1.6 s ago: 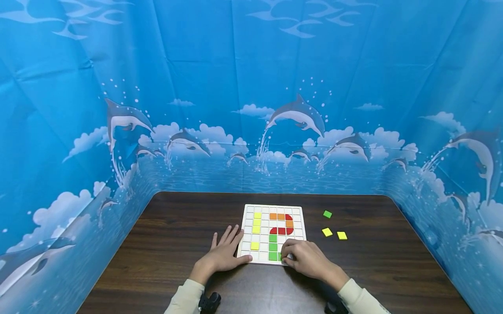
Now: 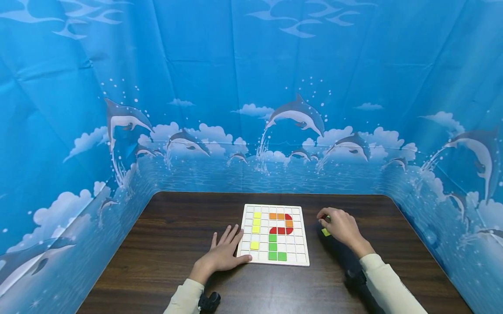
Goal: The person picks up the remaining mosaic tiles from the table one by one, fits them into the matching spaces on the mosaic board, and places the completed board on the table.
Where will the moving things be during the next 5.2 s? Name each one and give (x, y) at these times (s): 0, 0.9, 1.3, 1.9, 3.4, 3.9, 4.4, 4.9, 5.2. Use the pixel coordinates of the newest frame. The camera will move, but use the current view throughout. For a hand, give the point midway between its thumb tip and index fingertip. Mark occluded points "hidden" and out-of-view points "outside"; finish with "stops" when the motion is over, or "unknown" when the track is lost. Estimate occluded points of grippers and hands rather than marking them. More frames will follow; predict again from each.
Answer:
green square tile: (328, 215) (326, 213) (326, 214) (326, 216) (315, 219) (308, 226) (302, 233) (296, 246) (292, 254)
right hand: (313, 220) (323, 216) (322, 217) (322, 217) (311, 221) (303, 228) (297, 236) (290, 248) (288, 254)

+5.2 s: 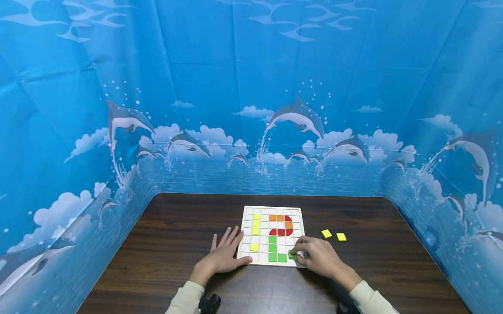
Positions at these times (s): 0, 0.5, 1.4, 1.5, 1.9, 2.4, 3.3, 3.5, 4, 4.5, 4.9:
yellow square tile: (326, 233) (326, 233) (326, 233) (326, 233) (326, 233) (326, 233) (325, 233) (324, 233) (320, 232) (308, 230) (298, 230)
right hand: (288, 256) (287, 261) (294, 256) (297, 252) (312, 238) (321, 234) (322, 237) (321, 237) (317, 236) (305, 236) (294, 234)

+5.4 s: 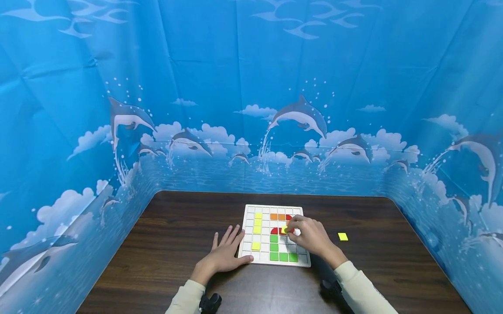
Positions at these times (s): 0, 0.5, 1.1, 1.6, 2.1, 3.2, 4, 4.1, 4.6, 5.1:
yellow square tile: (285, 230) (273, 233) (258, 240) stops
right hand: (282, 235) (268, 237) (255, 241) (253, 240) (253, 240) (287, 235) (329, 236) (331, 237) (335, 241) (334, 241)

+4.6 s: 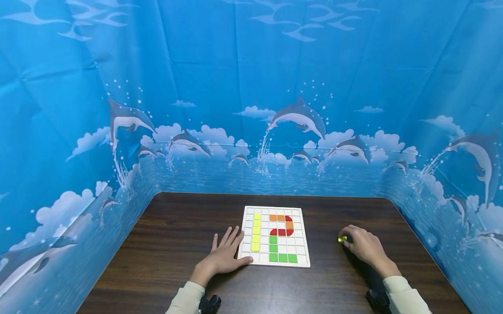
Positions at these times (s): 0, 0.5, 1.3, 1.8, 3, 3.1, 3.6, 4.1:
yellow square tile: (342, 239) (339, 238) (320, 235) (304, 236) (261, 251) (260, 254) (256, 256) hidden
right hand: (334, 241) (333, 241) (314, 239) (297, 241) (255, 251) (253, 253) (249, 259) unknown

